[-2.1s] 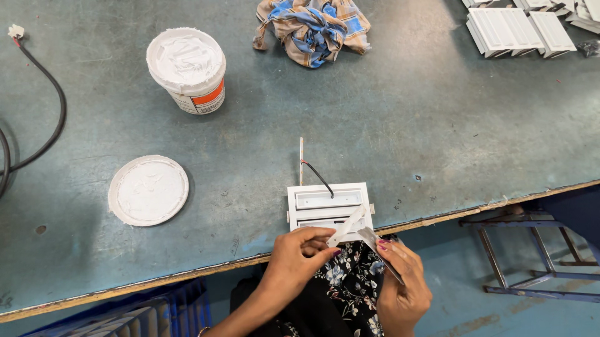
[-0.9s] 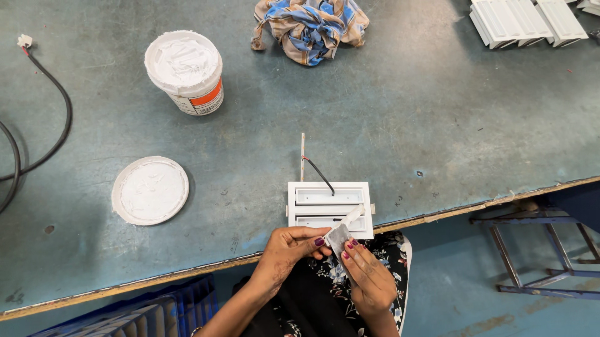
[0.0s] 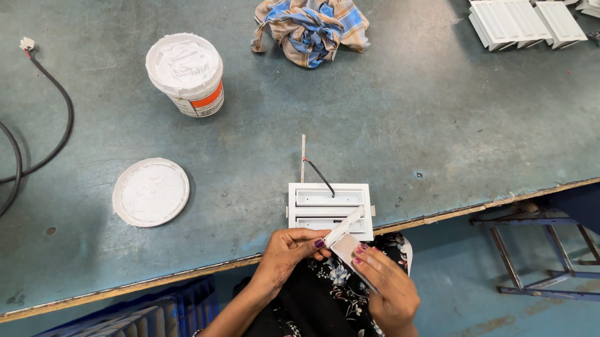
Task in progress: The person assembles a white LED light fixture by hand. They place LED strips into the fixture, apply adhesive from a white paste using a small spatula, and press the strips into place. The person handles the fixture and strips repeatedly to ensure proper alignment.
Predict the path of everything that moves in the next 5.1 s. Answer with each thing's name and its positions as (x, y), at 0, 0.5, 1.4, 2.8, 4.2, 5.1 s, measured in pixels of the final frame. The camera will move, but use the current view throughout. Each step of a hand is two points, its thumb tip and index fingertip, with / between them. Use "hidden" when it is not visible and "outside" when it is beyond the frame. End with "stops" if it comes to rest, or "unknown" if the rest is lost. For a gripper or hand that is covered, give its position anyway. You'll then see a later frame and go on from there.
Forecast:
flat metal spatula: (351, 253) (349, 244) (350, 244) (366, 220) (377, 231) (369, 230)
right hand: (373, 268)/(360, 256) (375, 263)/(357, 247) (376, 259)/(359, 244) (390, 234)/(373, 221) (398, 258)/(385, 237) (390, 256)/(375, 234)

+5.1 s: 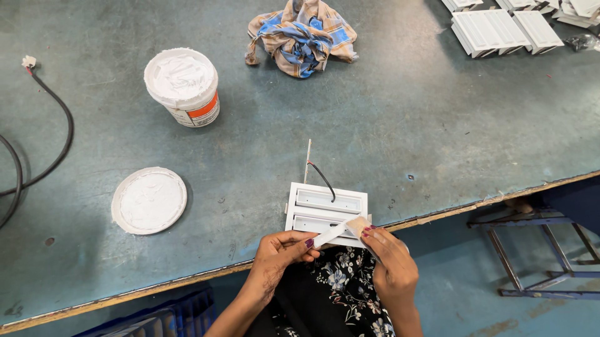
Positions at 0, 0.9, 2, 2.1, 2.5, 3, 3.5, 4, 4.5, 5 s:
flat metal spatula: (363, 230) (345, 249) (205, 191) (201, 192) (196, 193) stops
left hand: (306, 241)/(315, 237) (309, 241)/(318, 236) (322, 238)/(329, 234) (322, 239)/(330, 233) (321, 239)/(329, 234) (312, 234)/(320, 228) (306, 237)/(314, 231) (307, 239)/(314, 234) stops
right hand: (384, 255)/(369, 234) (365, 269)/(350, 253) (214, 187)/(213, 173) (209, 189)/(208, 175) (215, 192)/(213, 167) (366, 212)/(358, 199) (363, 229)/(362, 213) (370, 232)/(361, 217) (370, 234)/(354, 219) (364, 241)/(341, 225)

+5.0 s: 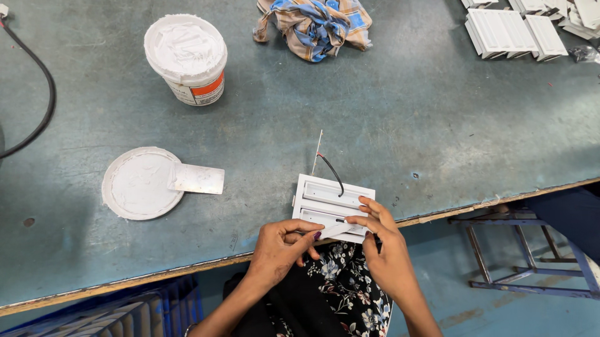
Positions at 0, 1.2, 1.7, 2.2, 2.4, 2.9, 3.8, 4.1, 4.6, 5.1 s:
white LED strip: (338, 228) (349, 224) (349, 225) (349, 225) (346, 227) (348, 227) (348, 232) (349, 228) (350, 226) (353, 223)
blue and beige plaid cloth: (313, 23) (313, 23) (313, 23) (313, 23) (313, 23) (313, 23) (313, 23) (313, 23) (313, 23) (300, 19)
left hand: (315, 235)/(321, 229) (323, 236)/(331, 233) (324, 236)/(332, 231) (324, 236)/(333, 232) (325, 237)/(333, 233) (328, 240)/(334, 234) (330, 245)/(336, 238) (328, 240)/(334, 236) (329, 233)/(333, 232) (328, 231)/(334, 230)
right hand: (369, 238)/(348, 221) (349, 269)/(335, 237) (354, 268)/(339, 240) (364, 259)/(348, 229) (380, 241)/(362, 216) (385, 224)/(368, 209) (380, 230)/(358, 218) (376, 232)/(359, 216) (354, 103)/(358, 64) (316, 51)/(311, 53)

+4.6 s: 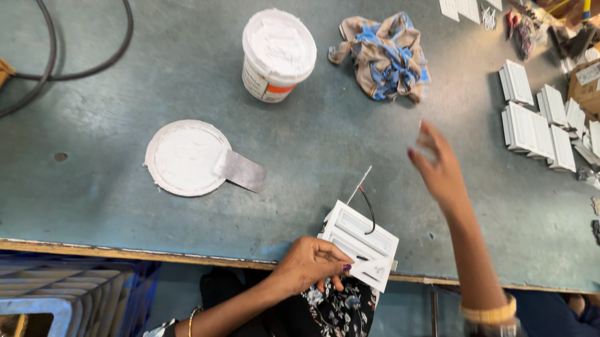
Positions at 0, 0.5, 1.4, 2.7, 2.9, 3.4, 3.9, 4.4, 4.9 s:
white LED strip: (368, 267) (371, 264) (365, 261) (360, 258) (360, 258) (353, 259) (350, 256) (353, 256) (359, 252)
blue and beige plaid cloth: (384, 58) (387, 60) (394, 104) (393, 116) stops
left hand: (346, 267)/(348, 267) (345, 264)/(348, 265) (334, 259)/(341, 254) (334, 245)/(335, 245) (332, 243)/(333, 242) (327, 240)/(325, 244) (328, 241)/(321, 244) (331, 239)/(326, 239) (332, 242)/(333, 235)
right hand: (408, 152)/(423, 119) (381, 90)/(375, 90) (396, 152)/(388, 145) (385, 276)/(387, 261) (386, 275)/(387, 261) (379, 280)/(374, 270) (383, 276)/(374, 270) (384, 277)/(375, 270) (384, 275)/(389, 263)

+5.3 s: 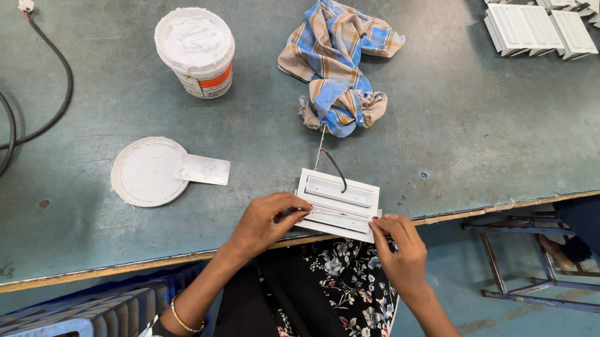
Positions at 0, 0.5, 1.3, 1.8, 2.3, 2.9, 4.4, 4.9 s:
white LED strip: (340, 214) (337, 220) (338, 223) (337, 225) (321, 219) (321, 216) (317, 216) (332, 219)
left hand: (306, 215)/(308, 207) (305, 217)/(308, 208) (299, 217)/(307, 211) (301, 222)/(307, 206) (284, 214)/(289, 196) (279, 193)/(289, 184) (280, 210)/(289, 188) (301, 221)/(306, 203)
right hand: (372, 225)/(379, 223) (372, 238)/(371, 225) (377, 225)/(370, 222) (374, 232)/(369, 224) (364, 227)/(361, 224) (365, 229)/(362, 221) (364, 228)/(363, 216) (362, 230)/(364, 216)

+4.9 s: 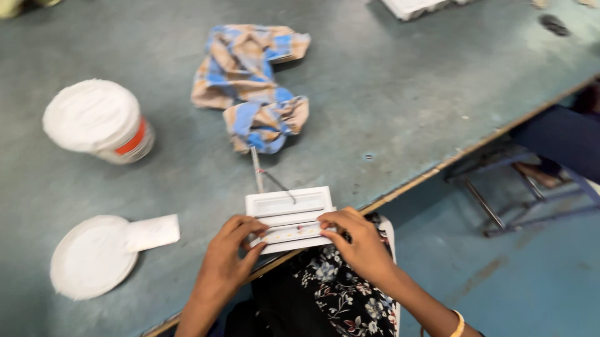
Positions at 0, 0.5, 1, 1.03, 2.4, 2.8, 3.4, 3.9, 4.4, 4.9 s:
white light fixture housing: (291, 220) (291, 220) (291, 220) (291, 220) hidden hidden (302, 203) (289, 220) stops
left hand: (264, 247)/(263, 228) (269, 240)/(269, 225) (279, 261)/(270, 242) (279, 261)/(270, 243) unknown

